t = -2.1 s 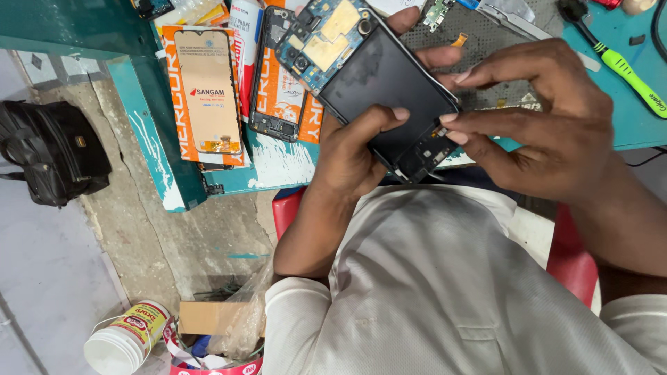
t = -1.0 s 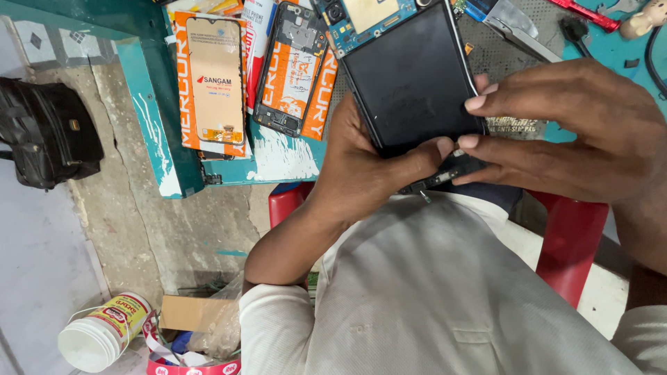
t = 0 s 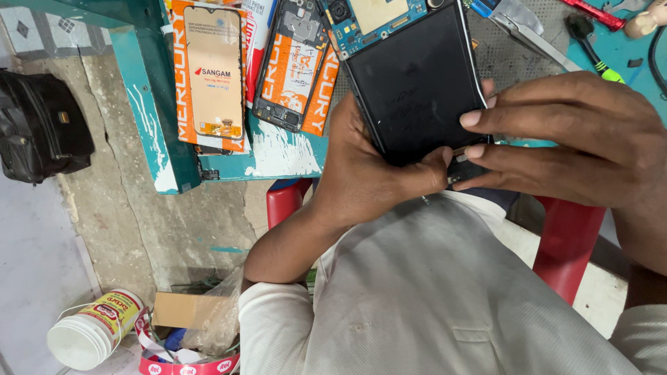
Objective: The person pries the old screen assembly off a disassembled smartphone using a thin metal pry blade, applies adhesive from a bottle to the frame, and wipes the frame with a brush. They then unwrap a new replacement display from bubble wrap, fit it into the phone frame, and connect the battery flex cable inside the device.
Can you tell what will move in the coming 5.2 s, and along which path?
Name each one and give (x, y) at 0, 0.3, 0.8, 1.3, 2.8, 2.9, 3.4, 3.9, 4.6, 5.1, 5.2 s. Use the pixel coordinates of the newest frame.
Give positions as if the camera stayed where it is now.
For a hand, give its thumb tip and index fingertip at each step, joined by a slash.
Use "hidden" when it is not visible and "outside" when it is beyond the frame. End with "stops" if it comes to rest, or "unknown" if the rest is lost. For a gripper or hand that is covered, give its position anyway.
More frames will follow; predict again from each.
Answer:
left hand: (443, 152)/(453, 95) (444, 151)/(456, 94) (443, 148)/(453, 100) (445, 155)/(451, 96) (431, 185)/(461, 114) (433, 184)/(463, 111) (443, 180)/(466, 120) (445, 181)/(468, 117) (452, 177)/(457, 111) (438, 171)/(461, 102) (437, 174)/(459, 101)
right hand: (475, 182)/(475, 147) (475, 182)/(472, 149) (477, 189)/(469, 153) (476, 188)/(477, 152) (475, 198)/(468, 183) (472, 200)/(469, 184) (478, 198)/(484, 170) (470, 190)/(473, 173) (471, 204)/(479, 177) (474, 199)/(475, 171) (475, 201)/(475, 172)

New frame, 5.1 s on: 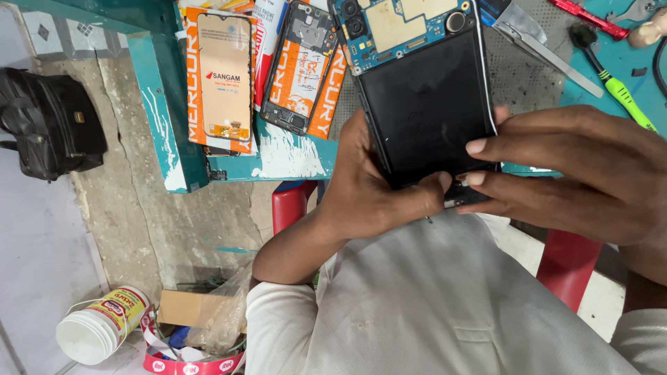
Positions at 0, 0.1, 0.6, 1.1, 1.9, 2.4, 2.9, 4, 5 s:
left hand: (439, 176)/(462, 108) (438, 179)/(460, 108) (447, 189)/(473, 119) (441, 188)/(471, 115) (443, 183)/(466, 117) (443, 184)/(463, 117) (450, 196)/(470, 122) (441, 200)/(473, 136) (452, 178)/(466, 117)
right hand: (475, 204)/(475, 176) (475, 206)/(475, 177) (476, 204)/(480, 184) (474, 206)/(482, 183) (471, 202)/(478, 180) (478, 200)/(481, 178) (477, 217)/(474, 186) (482, 226)/(474, 196) (471, 200)/(477, 168)

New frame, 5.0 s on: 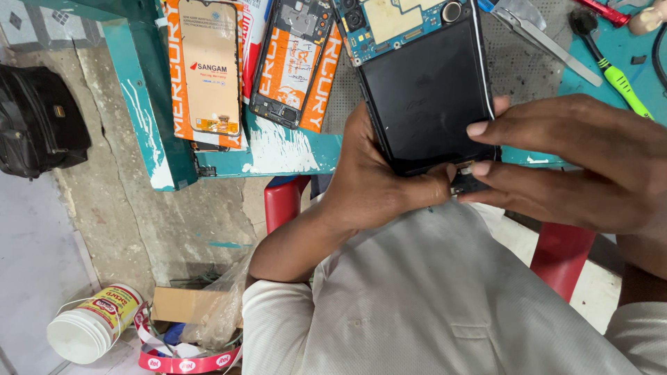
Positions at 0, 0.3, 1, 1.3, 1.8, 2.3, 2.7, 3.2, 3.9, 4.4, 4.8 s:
left hand: (450, 171)/(464, 108) (450, 173)/(468, 111) (448, 174)/(465, 120) (451, 177)/(464, 114) (452, 179)/(466, 107) (443, 177)/(465, 114) (441, 180)/(471, 114) (444, 168)/(458, 106) (447, 165)/(450, 110) stops
right hand: (469, 194)/(476, 162) (467, 192)/(470, 169) (469, 192)/(469, 171) (471, 194)/(467, 173) (478, 190)/(464, 174) (468, 199)/(467, 177) (467, 204)/(462, 180) (464, 190)/(463, 163) (464, 188)/(463, 158) stops

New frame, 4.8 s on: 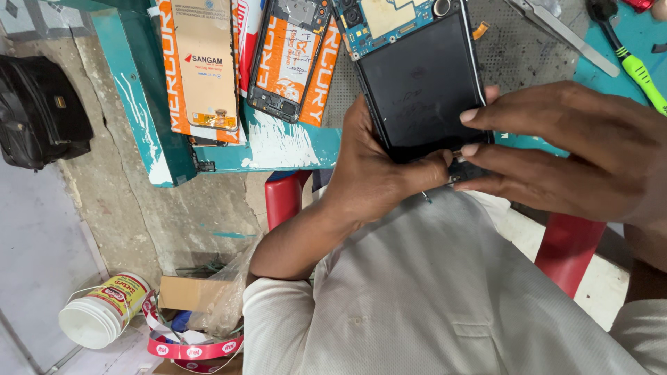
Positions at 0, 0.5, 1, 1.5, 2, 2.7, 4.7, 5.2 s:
left hand: (450, 158)/(454, 107) (441, 160)/(452, 116) (440, 174)/(455, 112) (445, 174)/(443, 150) (442, 159)/(440, 132) (442, 161)/(439, 133) (371, 125)/(377, 84) (381, 134)/(394, 97)
right hand: (467, 188)/(471, 152) (504, 153)/(518, 71) (478, 170)/(482, 85) (475, 170)/(485, 89) (476, 149)/(479, 71) (486, 149)/(479, 70) unknown

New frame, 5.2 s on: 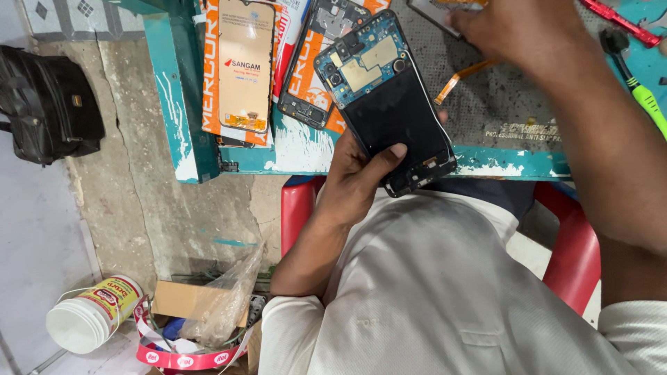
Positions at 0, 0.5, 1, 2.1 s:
white Samsung battery with attached flex cable: hidden outside (477, 72) (450, 94)
left hand: (404, 144)/(417, 111) (408, 136)/(424, 100) (435, 138)/(441, 101) (458, 136)/(453, 98)

